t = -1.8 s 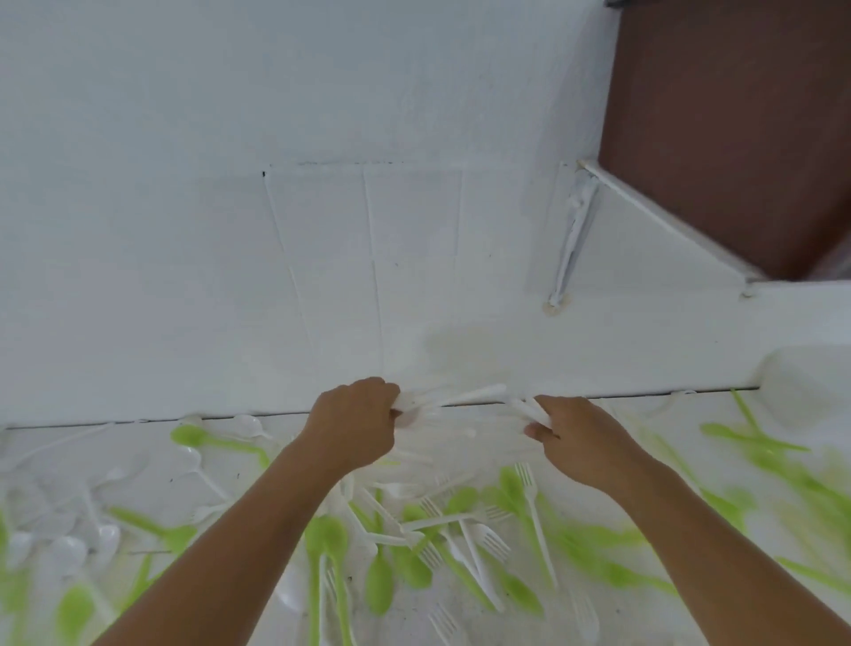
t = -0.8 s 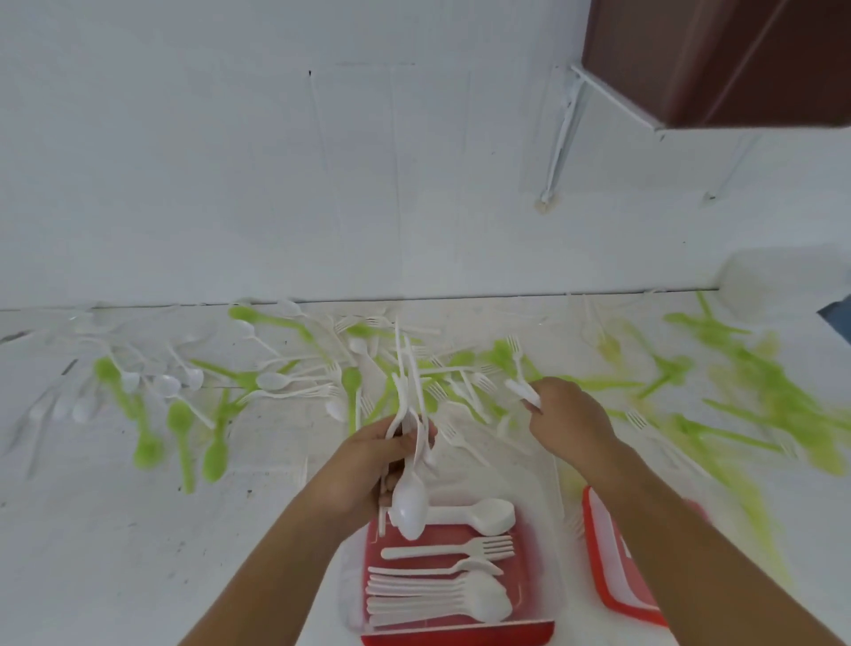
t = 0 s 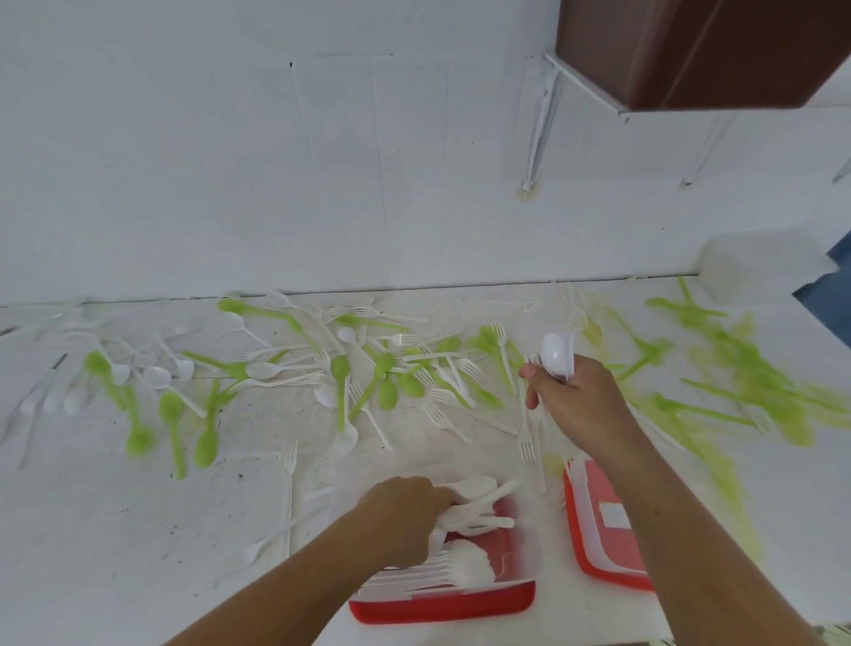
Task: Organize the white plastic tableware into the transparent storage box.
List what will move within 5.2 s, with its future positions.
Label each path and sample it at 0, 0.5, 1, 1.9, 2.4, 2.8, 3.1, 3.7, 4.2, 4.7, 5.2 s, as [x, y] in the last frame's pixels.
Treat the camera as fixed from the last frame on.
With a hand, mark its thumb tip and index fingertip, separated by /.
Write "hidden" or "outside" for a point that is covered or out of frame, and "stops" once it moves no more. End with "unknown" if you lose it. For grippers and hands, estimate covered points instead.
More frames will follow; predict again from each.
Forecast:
bunch of white plastic cutlery: [465, 512] [444, 530] hidden hidden hidden hidden hidden hidden hidden hidden hidden
bunch of white plastic cutlery: [553, 369] [494, 387] [407, 519] hidden hidden hidden hidden hidden hidden hidden hidden
bunch of white plastic cutlery: hidden hidden hidden [458, 442] [479, 431] [480, 409] [449, 354] [424, 339] [387, 326] [381, 314] [394, 328]
bunch of white and green plastic cutlery: hidden hidden hidden hidden [520, 402] [541, 369] [546, 374] [529, 341] [464, 359] [495, 343] [476, 326]
left hand: [429, 526]/[463, 497] [397, 500]/[432, 487] [341, 440]/[369, 436] [449, 447]/[463, 430] [459, 418]/[465, 425] [457, 406]/[462, 402] [452, 356]/[445, 360] [425, 351]/[419, 350] [390, 320]/[386, 327] [397, 323]/[396, 315] [387, 323]/[388, 322]
right hand: [529, 366]/[537, 404] [456, 371]/[440, 389] [425, 545]/[393, 491] [522, 409]/[536, 407] [516, 388]/[526, 393] [544, 378]/[551, 385] [544, 343]/[532, 343] [524, 349]/[536, 348] [461, 358]/[470, 355] [487, 344]/[496, 347] [468, 327]/[466, 334]

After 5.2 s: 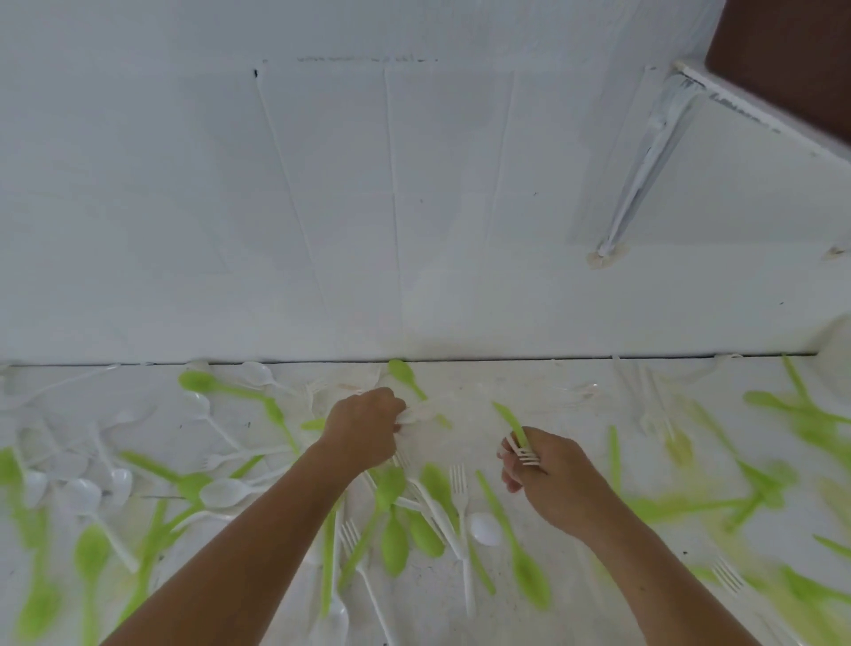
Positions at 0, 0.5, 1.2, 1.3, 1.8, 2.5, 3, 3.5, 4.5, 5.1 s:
bunch of white plastic cutlery: [406, 417] [357, 448] [431, 493] [429, 489] [382, 444] outside outside hidden hidden hidden
bunch of white and green plastic cutlery: [524, 453] [441, 477] [501, 519] [518, 508] [543, 500] outside outside outside stops
bunch of white plastic cutlery: hidden hidden hidden hidden hidden hidden hidden outside [190, 640] [233, 619]
bunch of white plastic forks and spoons: hidden hidden hidden hidden hidden hidden hidden [355, 603] [376, 581] [421, 557]
left hand: [396, 421]/[398, 417] [368, 451]/[342, 464] [410, 494]/[421, 477] [412, 491]/[417, 472] [398, 454]/[380, 478] outside outside outside outside [219, 618]/[225, 621]
right hand: [513, 455]/[511, 470] [435, 511]/[451, 499] [499, 525]/[506, 511] [512, 518]/[521, 514] [523, 511]/[547, 525] outside outside [333, 605]/[347, 594] [396, 604]/[392, 622] [428, 570]/[445, 567]

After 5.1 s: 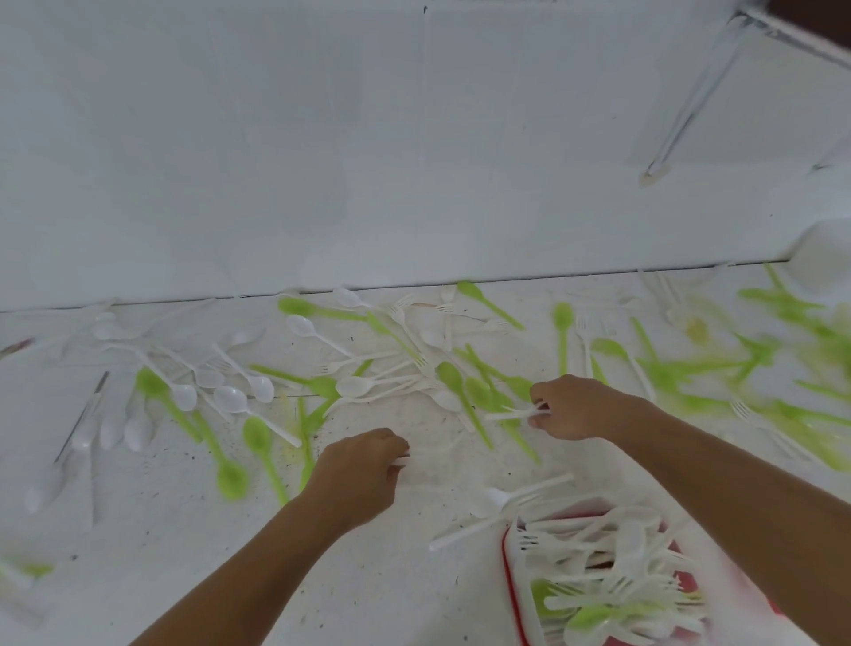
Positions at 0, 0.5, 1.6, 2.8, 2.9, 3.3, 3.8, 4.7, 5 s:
bunch of white plastic cutlery: [404, 459] [385, 377] [374, 359] [368, 298] [360, 269] [415, 301] [413, 300] [418, 324] [677, 554]
bunch of white plastic forks and spoons: [528, 413] [539, 392] [444, 368] [468, 286] [466, 285] [451, 309] [459, 325] [758, 337] outside
left hand: [394, 459]/[397, 462] [363, 388]/[374, 383] [360, 356]/[358, 358] [347, 300]/[356, 296] [346, 282]/[350, 281] [425, 315]/[405, 313] [416, 311]/[401, 316] [437, 331]/[440, 367] [635, 562]/[701, 588]
right hand: [536, 420]/[548, 417] [554, 402]/[547, 412] [453, 383]/[466, 381] [465, 295]/[475, 304] [463, 303]/[469, 305] [434, 321]/[462, 324] [460, 338]/[473, 342] [714, 311]/[729, 339] outside

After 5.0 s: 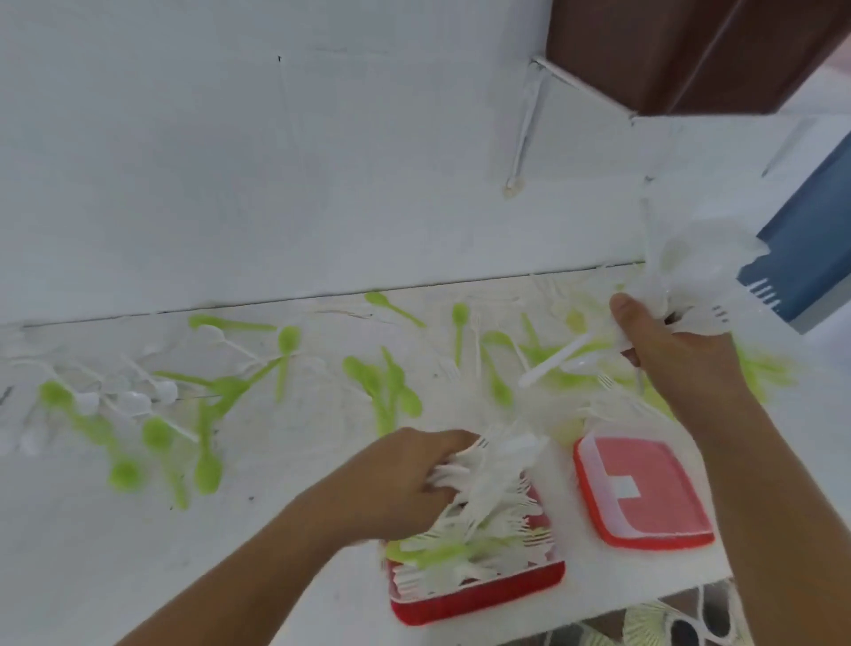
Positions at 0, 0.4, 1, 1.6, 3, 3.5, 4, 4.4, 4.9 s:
bunch of white plastic cutlery: [485, 477] [479, 485] [473, 511] [476, 523] [476, 523] [476, 523] [476, 523] [476, 523] hidden
bunch of white plastic forks and spoons: [658, 320] [632, 357] [559, 420] [542, 422] [500, 431] [527, 427] [526, 424] [455, 498] [455, 513]
green plastic spoon: [459, 549] [459, 549] [459, 549] [469, 541] [306, 513] stops
green plastic spoon: hidden [426, 541] [426, 541] hidden hidden [444, 547] [434, 506] [238, 470] [273, 519]
left hand: [441, 481]/[475, 486] [471, 495]/[468, 493] [455, 471]/[486, 439] [443, 558]/[452, 541] [399, 524]/[398, 521] [400, 536]/[402, 536] [397, 474]/[402, 472] [241, 476]/[237, 466] [472, 545]/[455, 450]
right hand: [618, 294]/[627, 311] [590, 360]/[607, 381] [544, 445]/[562, 453] [527, 445]/[544, 455] [491, 459]/[508, 463] [510, 450]/[524, 456] [522, 441]/[541, 436] [481, 513]/[496, 498] [463, 510]/[445, 459]

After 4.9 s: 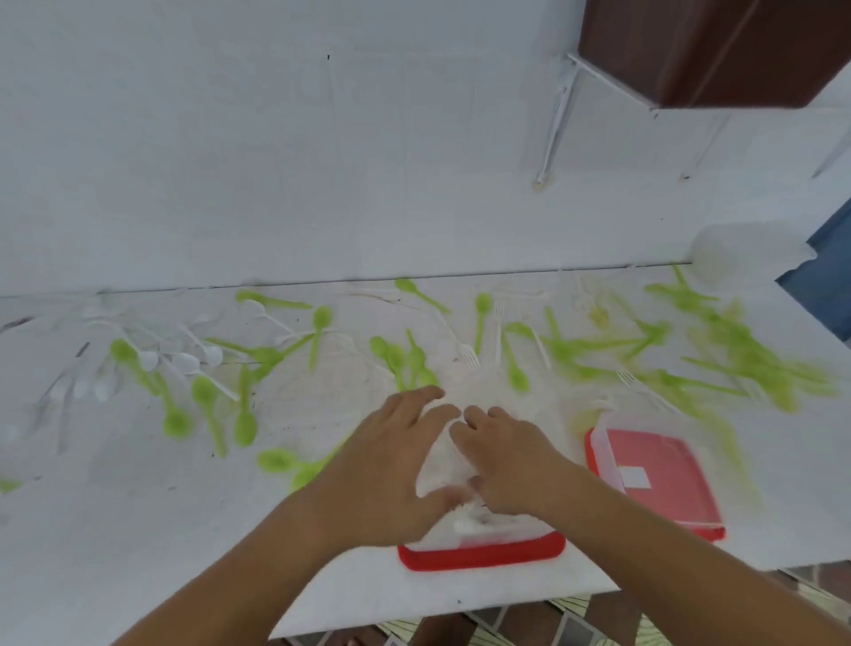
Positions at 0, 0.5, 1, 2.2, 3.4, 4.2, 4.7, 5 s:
bunch of white plastic forks and spoons: [459, 473] [485, 475] [489, 477] [463, 487] [458, 494] [493, 480] [478, 484] [482, 484]
left hand: [468, 493]/[462, 413] [474, 501]/[473, 430] [450, 485]/[461, 451] [444, 464]/[458, 426] [427, 506]/[411, 479] [474, 493]/[473, 453] [465, 504]/[457, 449] [471, 502]/[472, 450]
right hand: [468, 476]/[455, 429] [525, 460]/[493, 420] [519, 452]/[503, 433] [501, 460]/[489, 466] [509, 471]/[487, 457] [563, 475]/[545, 457] [512, 470]/[489, 452] [518, 477]/[491, 467]

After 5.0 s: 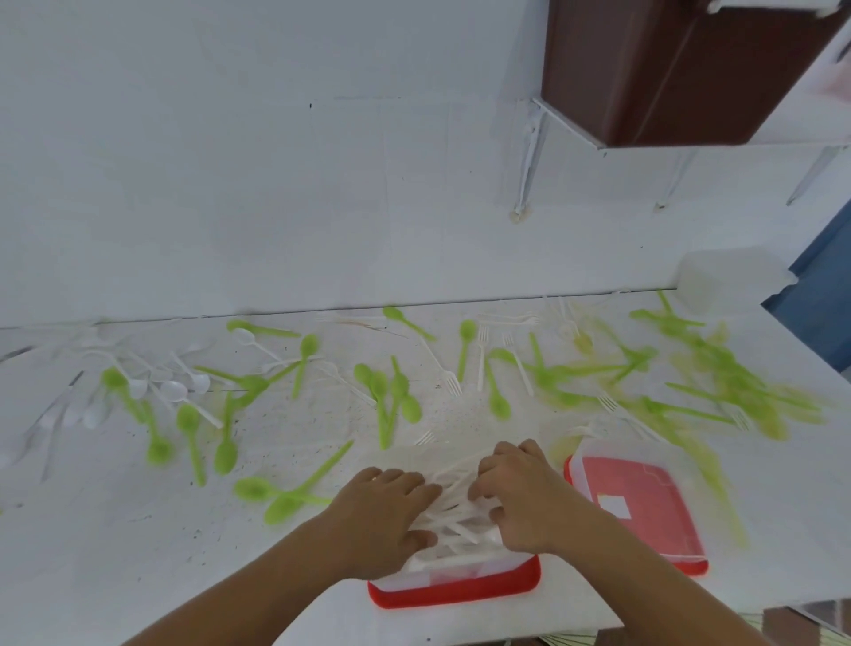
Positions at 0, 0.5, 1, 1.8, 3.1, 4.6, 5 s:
bunch of white plastic forks and spoons: [456, 513] [454, 489] stops
bunch of white plastic cutlery: hidden hidden [442, 347] [521, 309] [606, 412] [306, 333] [196, 322]
bunch of white plastic cutlery: hidden [520, 368] [531, 349] [589, 306] [698, 382] [576, 400] [405, 301]
left hand: [439, 531]/[444, 477] [414, 380]/[426, 371] [439, 347]/[441, 352] [504, 307]/[510, 301] [604, 425]/[597, 412] [331, 328]/[332, 350] [218, 321]/[229, 333]
right hand: [489, 505]/[464, 494] [519, 374]/[514, 362] [528, 357]/[529, 354] [591, 312]/[592, 320] [690, 397]/[691, 400] [597, 408]/[608, 402] [411, 331]/[404, 335]

